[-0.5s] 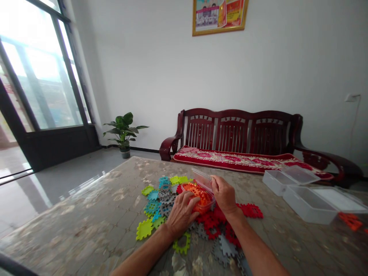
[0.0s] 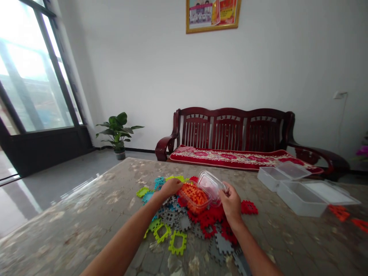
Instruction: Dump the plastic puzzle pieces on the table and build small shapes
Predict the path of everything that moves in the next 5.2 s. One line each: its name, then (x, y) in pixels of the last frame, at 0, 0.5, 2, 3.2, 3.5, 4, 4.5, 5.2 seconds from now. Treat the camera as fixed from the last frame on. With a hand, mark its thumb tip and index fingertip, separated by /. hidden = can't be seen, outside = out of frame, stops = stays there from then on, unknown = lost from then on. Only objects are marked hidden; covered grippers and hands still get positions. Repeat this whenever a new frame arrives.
clear plastic food container: (193, 198) (195, 186) (192, 168) (212, 200) (212, 200) (211, 200) (207, 200) (208, 198)
clear plastic lid: (212, 186) (223, 186) (220, 182) (215, 195) (214, 195) (213, 196) (208, 196) (209, 195)
bunch of orange puzzle pieces: (194, 195) (195, 185) (186, 192) stops
left hand: (181, 184)/(180, 191) (181, 181)/(181, 179) (180, 176)/(175, 177) (199, 191)/(197, 191) (200, 184)/(198, 188) (199, 190)/(202, 191) (197, 191)/(200, 191) (197, 187)/(198, 185)
right hand: (220, 189)/(222, 183) (231, 186)/(235, 182) (229, 189)/(231, 184) (236, 217)/(224, 212) (237, 221)/(224, 215) (224, 208)/(224, 190) (219, 207)/(218, 191) (229, 190)/(226, 183)

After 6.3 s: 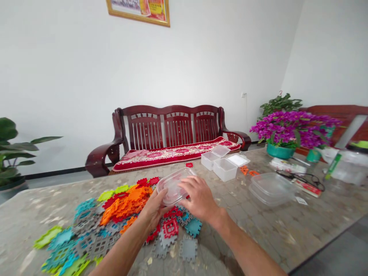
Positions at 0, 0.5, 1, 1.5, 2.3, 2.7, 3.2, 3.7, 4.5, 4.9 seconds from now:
clear plastic food container: (175, 189) (233, 170) (273, 180) (267, 180) stops
clear plastic lid: (175, 184) (233, 164) (273, 174) (268, 174) stops
large translucent hinged box: (225, 169) (225, 169) (225, 169) (225, 169) (225, 169) (225, 169) (225, 169) (225, 169) (238, 168) (241, 171)
small translucent hinged box: (210, 160) (210, 160) (210, 160) (210, 160) (210, 160) (210, 160) (210, 160) (214, 161) (219, 162) (219, 162)
red square frame puzzle piece: (189, 165) (189, 165) (189, 165) (189, 165) (189, 165) (188, 166) (189, 173) stops
left hand: (170, 189)/(169, 185) (192, 206)/(191, 196) (193, 260)/(204, 234) (186, 235)/(195, 223) (181, 227)/(188, 221) (185, 228)/(188, 223) (186, 230)/(187, 220) (184, 227)/(186, 219) (179, 224)/(187, 217) (179, 224)/(187, 217)
right hand: (180, 198)/(178, 186) (237, 179)/(229, 175) (283, 184)/(273, 179) (246, 188)/(233, 183) (213, 172)/(210, 168) (187, 168)/(187, 165) (200, 164)/(199, 158) (213, 165)/(211, 158) (229, 169)/(227, 161) (236, 170)/(235, 164)

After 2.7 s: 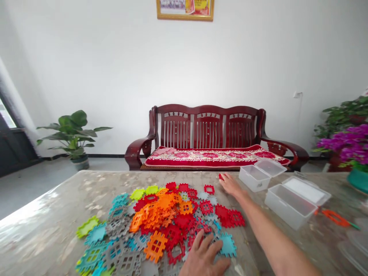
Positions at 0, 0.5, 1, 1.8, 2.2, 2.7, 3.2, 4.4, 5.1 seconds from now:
large translucent hinged box: (290, 206) (290, 206) (290, 206) (320, 207) (319, 211) stops
small translucent hinged box: (254, 178) (255, 176) (260, 179) (270, 183) (270, 183) (273, 184) (278, 187) stops
red square frame puzzle piece: (222, 177) (224, 187) stops
left hand: (222, 269)/(226, 262) (225, 274)/(227, 261) (224, 273)/(228, 260) (218, 264)/(230, 259) (216, 264)/(230, 259) (219, 267)/(230, 261) (225, 267)/(233, 264) (159, 238)/(158, 219) (160, 236)/(166, 229)
right hand: (221, 180)/(220, 175) (241, 179)/(239, 171) (259, 185)/(255, 174) (289, 199)/(285, 185) (301, 202)/(297, 192) (280, 189)/(273, 184) (232, 203)/(229, 194) (219, 215)/(216, 205) (221, 220)/(217, 214)

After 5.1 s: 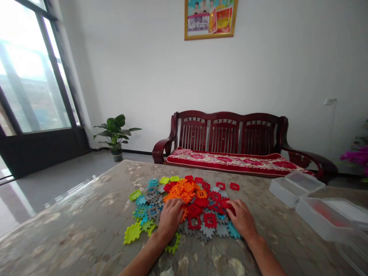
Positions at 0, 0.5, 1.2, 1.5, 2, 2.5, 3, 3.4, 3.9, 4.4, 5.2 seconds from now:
bunch of orange puzzle pieces: (183, 192) (191, 190) (183, 185) stops
left hand: (181, 209)/(186, 206) (188, 189)/(192, 189) (201, 190)/(197, 176) (202, 192)/(202, 182) (200, 187)/(206, 188) (205, 205)/(210, 194) (195, 269)/(203, 227) (202, 230)/(209, 224) (201, 201)/(207, 197) (183, 223)/(184, 201) (176, 213)/(179, 216)
right hand: (228, 209)/(225, 205) (218, 202)/(215, 200) (222, 191)/(226, 180) (212, 200)/(213, 185) (217, 195)/(212, 192) (211, 187)/(208, 186) (212, 209)/(214, 197) (222, 212)/(214, 198) (221, 198)/(219, 194) (217, 204)/(215, 197) (219, 206)/(214, 204)

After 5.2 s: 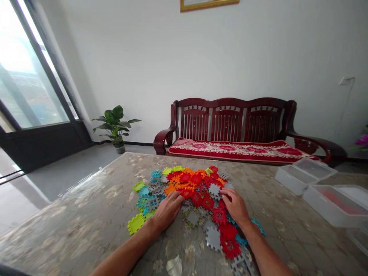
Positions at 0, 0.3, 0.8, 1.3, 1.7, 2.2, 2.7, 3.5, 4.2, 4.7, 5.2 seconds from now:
left hand: (181, 204)/(184, 206) (177, 187)/(180, 187) (162, 196)/(160, 180) (160, 188)/(164, 182) (163, 189)/(164, 173) (152, 226)/(149, 204) (160, 211)/(164, 207) (205, 184)/(201, 165) (196, 183)/(200, 176) (203, 205)/(207, 185) (219, 258)/(222, 214)
right hand: (224, 196)/(219, 193) (224, 195)/(219, 193) (224, 196)/(219, 194) (224, 196)/(219, 194) (225, 196)/(219, 194) (225, 196)/(219, 194) (224, 196)/(219, 194) (224, 195)/(218, 194) (228, 192)/(224, 188) (231, 191)/(229, 184) (226, 186)/(226, 182)

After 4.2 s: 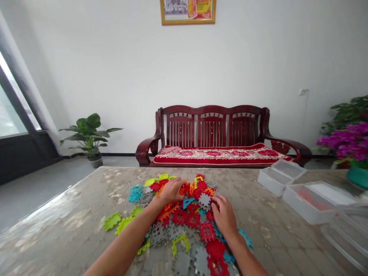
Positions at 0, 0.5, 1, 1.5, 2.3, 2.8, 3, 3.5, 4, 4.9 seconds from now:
pile of colorful puzzle pieces: (178, 213) (178, 215) (175, 214) (175, 214) (173, 213) (170, 213) (169, 212) (171, 212) (169, 211) (168, 211)
left hand: (182, 195)/(185, 188) (189, 222)/(192, 198) outside/(210, 229) (221, 253)/(214, 219) (209, 236)/(210, 208) (193, 220)/(200, 201) (179, 212)/(185, 196) (167, 217)/(174, 196) outside/(232, 234) (219, 231)/(217, 218)
right hand: (215, 203)/(211, 198) (218, 201)/(216, 193) (213, 196)/(213, 190) (209, 200)/(209, 197) (208, 201)/(206, 205) (199, 194)/(195, 200) (183, 188)/(177, 195) (208, 199)/(205, 196) (226, 213)/(223, 210) (217, 207)/(210, 203)

